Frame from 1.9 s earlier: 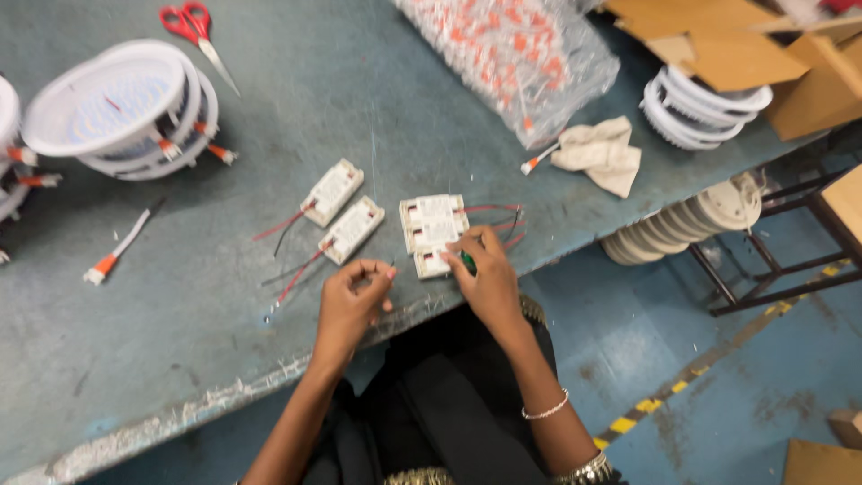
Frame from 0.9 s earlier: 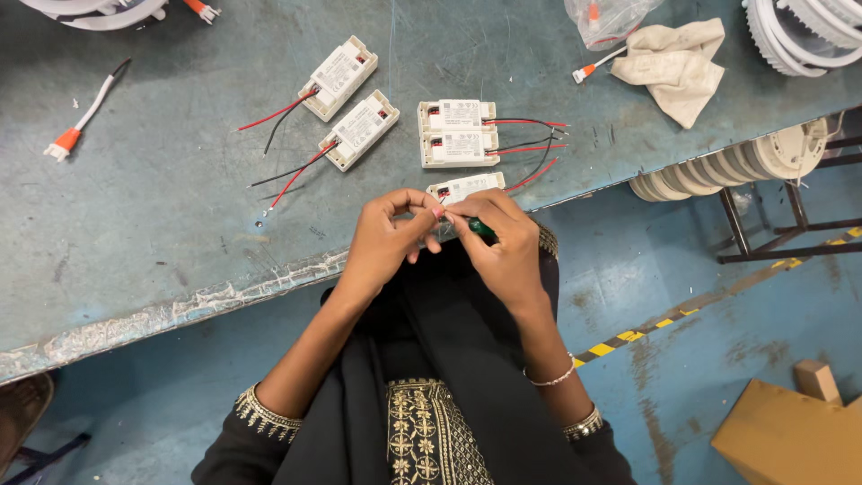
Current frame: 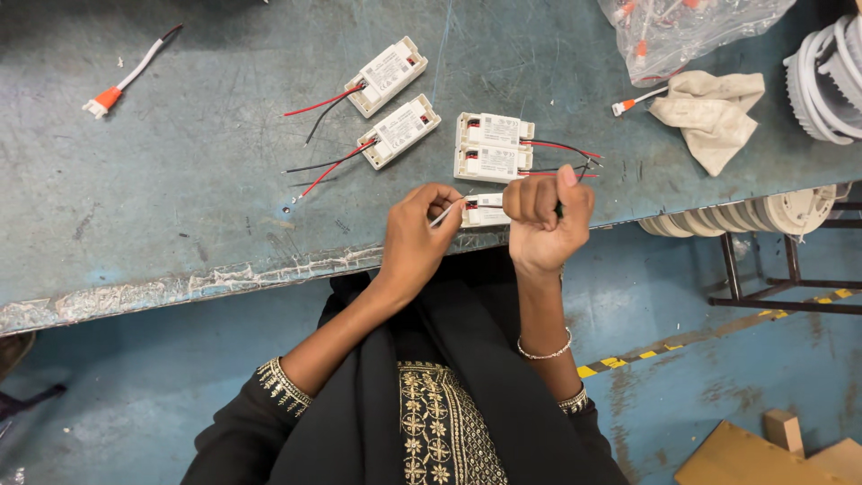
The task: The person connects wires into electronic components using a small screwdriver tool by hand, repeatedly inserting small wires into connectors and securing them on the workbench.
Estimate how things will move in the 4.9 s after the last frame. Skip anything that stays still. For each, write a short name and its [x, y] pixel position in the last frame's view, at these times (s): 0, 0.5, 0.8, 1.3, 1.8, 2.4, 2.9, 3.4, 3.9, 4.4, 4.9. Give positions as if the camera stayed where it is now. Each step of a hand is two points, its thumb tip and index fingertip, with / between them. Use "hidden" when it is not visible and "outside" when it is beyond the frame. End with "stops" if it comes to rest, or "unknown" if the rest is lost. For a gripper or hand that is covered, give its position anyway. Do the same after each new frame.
small green-handled screwdriver: [532, 207] [515, 203] [516, 202] [518, 201] [517, 199] [517, 195] stops
short white cable with orange connector: [436, 221] [437, 225] [436, 228] [434, 226] [431, 223] [415, 222] stops
right hand: [574, 172]/[557, 225] [542, 168]/[540, 220] [550, 162]/[544, 215] [555, 160]/[547, 213] [544, 153]/[540, 206] [545, 153]/[539, 205] [546, 151]/[539, 203] [541, 147]/[538, 200] [549, 144]/[545, 196] [549, 144]/[543, 196] [541, 145]/[537, 198]

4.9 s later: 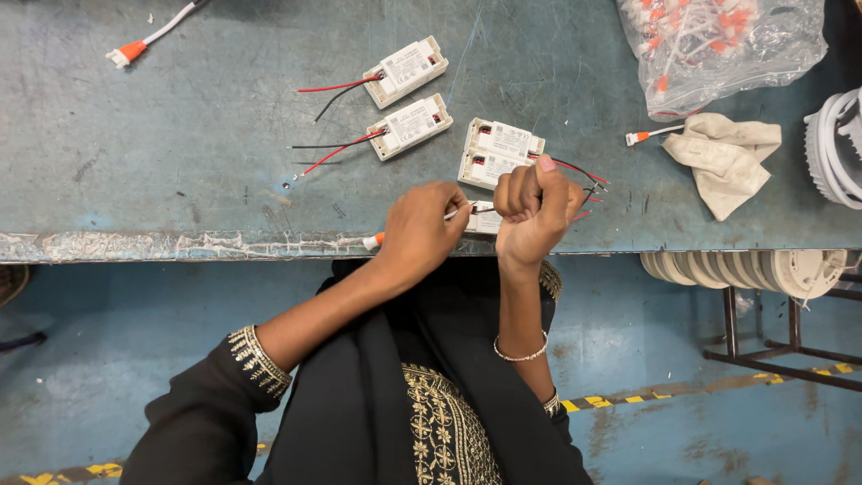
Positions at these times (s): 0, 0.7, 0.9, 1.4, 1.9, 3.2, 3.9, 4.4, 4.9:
small green-handled screwdriver: [520, 203] [523, 213] [523, 213] [519, 199] [587, 205] [536, 193] [528, 192] [522, 190] [521, 183]
short white cable with orange connector: [419, 225] [417, 215] [414, 207] [415, 212] [416, 205] [420, 208] [421, 211] [421, 215] [420, 221]
left hand: [468, 209]/[459, 209] [465, 210]/[460, 201] [463, 209]/[457, 203] [468, 206]/[461, 200] [468, 202]/[466, 194] stops
right hand: [551, 162]/[540, 214] [561, 179]/[541, 225] [559, 181]/[539, 228] [547, 157]/[539, 208] [550, 176]/[555, 206] [596, 149]/[561, 204] [574, 144]/[549, 202] [549, 141]/[537, 198] [542, 130]/[538, 185]

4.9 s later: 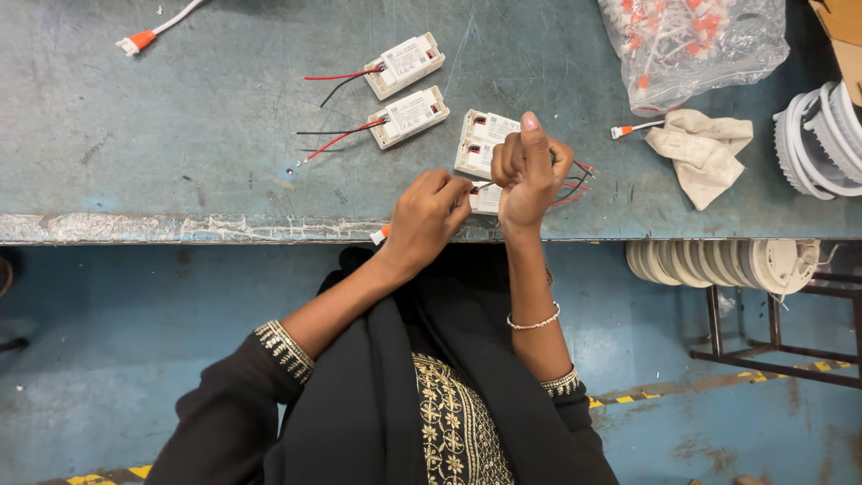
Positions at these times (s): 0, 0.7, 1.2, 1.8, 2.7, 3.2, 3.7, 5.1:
small green-handled screwdriver: [516, 172] [517, 167] [520, 168] [517, 169] [523, 172] [531, 177] [522, 172] [544, 216]
white LED driver with red and black wires: [496, 199] [496, 199] [496, 199] [496, 199] [496, 199] [496, 199] [496, 199] [523, 213]
short white cable with orange connector: [419, 213] [440, 201] [435, 196] [416, 184] [426, 191] [419, 191] [422, 194] [434, 184]
left hand: [466, 196]/[466, 187] [467, 201]/[466, 187] [463, 194]/[462, 182] [462, 181]/[459, 178] [456, 192]/[453, 188] [462, 192]/[456, 187] [467, 193]/[456, 192] [481, 203]/[486, 193]
right hand: [535, 121]/[532, 175] [529, 115]/[526, 168] [536, 117]/[531, 169] [528, 118]/[526, 169] [542, 122]/[533, 173] [563, 130]/[546, 181] [525, 130]/[524, 179] [512, 225]/[525, 190]

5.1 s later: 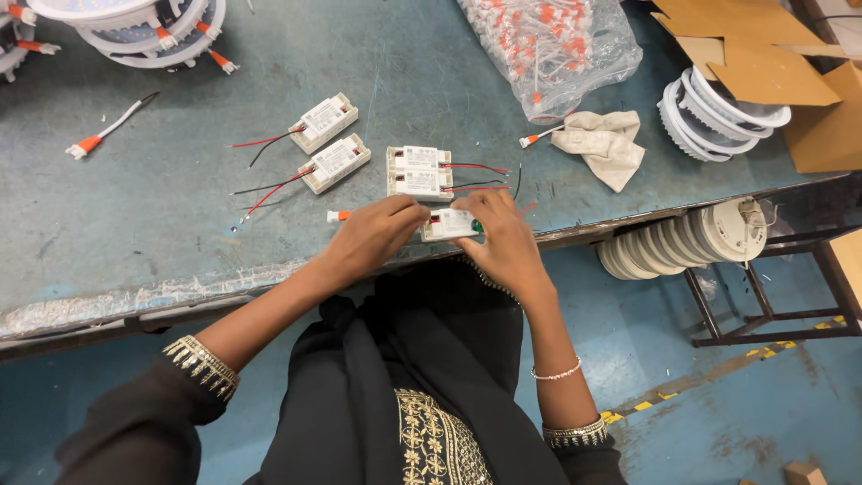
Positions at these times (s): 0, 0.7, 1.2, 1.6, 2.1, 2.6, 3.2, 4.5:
small green-handled screwdriver: [478, 226] [469, 236] [471, 244] [471, 234] [500, 121] outside [554, 106] [521, 240]
white LED driver with red and black wires: [451, 224] [448, 236] [449, 237] [446, 231] [464, 104] outside outside hidden
short white cable with orange connector: [370, 217] [363, 220] [361, 207] [356, 201] [407, 50] outside hidden [449, 235]
short white cable with orange connector: hidden hidden hidden hidden hidden hidden [545, 98] [450, 234]
left hand: [419, 227]/[422, 217] [412, 239]/[418, 229] [413, 240]/[428, 225] [404, 234]/[420, 222] [344, 233]/[327, 196] [341, 257]/[342, 248] [340, 255]/[345, 249] [462, 227]/[466, 217]
right hand: [453, 241]/[454, 206] [448, 255]/[451, 219] [445, 262]/[454, 222] [446, 256]/[452, 220] [460, 140]/[478, 113] outside [540, 101]/[551, 102] [483, 227]/[481, 212]

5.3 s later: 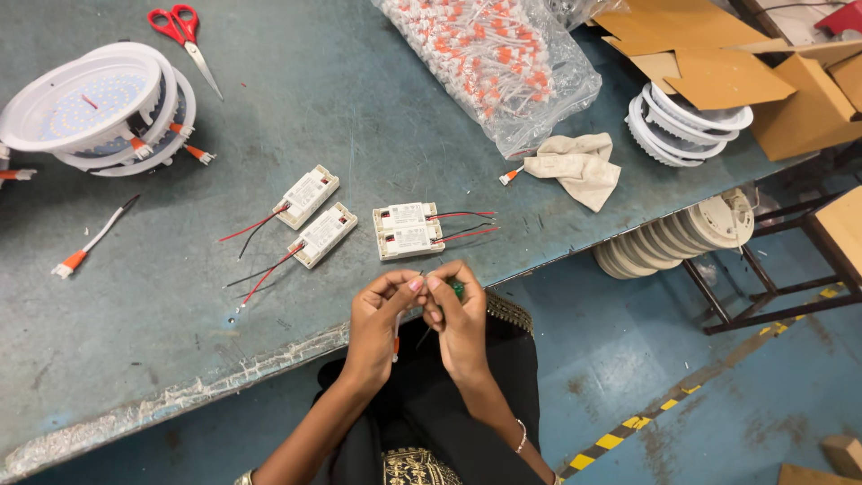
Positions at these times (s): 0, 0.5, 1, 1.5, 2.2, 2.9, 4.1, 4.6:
small green-handled screwdriver: [453, 292] [505, 272] [459, 307] [447, 301] [452, 256] [440, 254] [434, 254] [430, 250]
white LED driver with red and black wires: [409, 241] [409, 241] [409, 241] [409, 241] [413, 269] [405, 270] stops
short white cable with orange connector: [405, 309] [360, 287] [398, 293] [394, 319] [368, 280] [379, 294] [363, 303] [357, 291]
short white cable with orange connector: [405, 309] [360, 286] [398, 293] [394, 319] [367, 281] [379, 294] [364, 303] [357, 291]
left hand: [413, 284]/[421, 280] [374, 284]/[378, 284] [404, 292]/[408, 290] [404, 323]/[407, 328] [382, 274]/[377, 274] [396, 279]/[390, 279] [400, 275]/[396, 272] [389, 278]/[392, 265]
right hand: [432, 282]/[436, 288] [469, 268]/[465, 257] [419, 296]/[419, 298] [412, 303]/[411, 303] [423, 280]/[428, 247] [464, 210]/[469, 259] [448, 213]/[460, 256] [438, 211]/[448, 252]

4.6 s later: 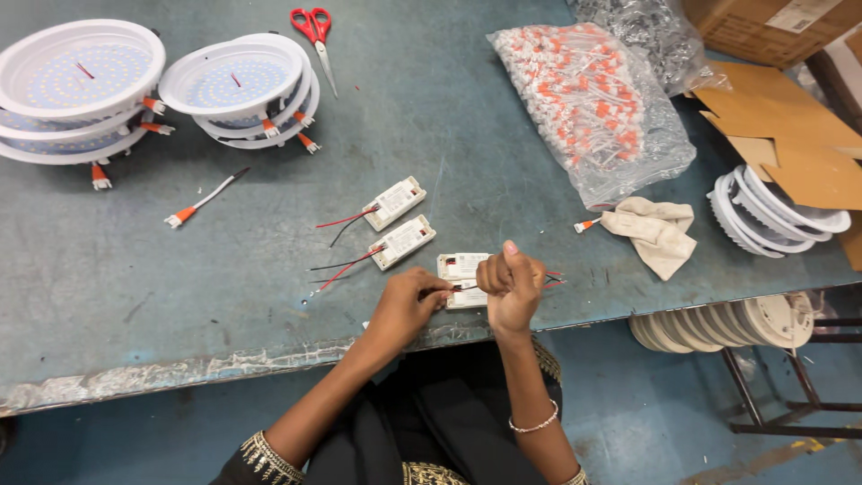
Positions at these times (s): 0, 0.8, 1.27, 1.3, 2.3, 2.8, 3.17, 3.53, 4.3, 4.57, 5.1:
small green-handled screwdriver: [497, 282] [508, 284] [513, 297] [515, 296] [498, 303] [487, 289] [485, 287] [490, 293] [487, 288] stops
short white cable with orange connector: [411, 303] [418, 306] [400, 314] [399, 315] [412, 315] [415, 308] [406, 319] stops
short white cable with orange connector: [411, 303] [418, 306] [400, 314] [399, 315] [412, 315] [415, 308] [406, 319] stops
right hand: [515, 247]/[514, 288] [532, 251]/[525, 293] [534, 266]/[522, 307] [538, 266]/[526, 308] [521, 276]/[513, 316] [495, 257]/[495, 298] [495, 251]/[495, 293] [504, 258]/[501, 301] [493, 251]/[493, 292] [496, 250]/[494, 290] [509, 245]/[508, 289]

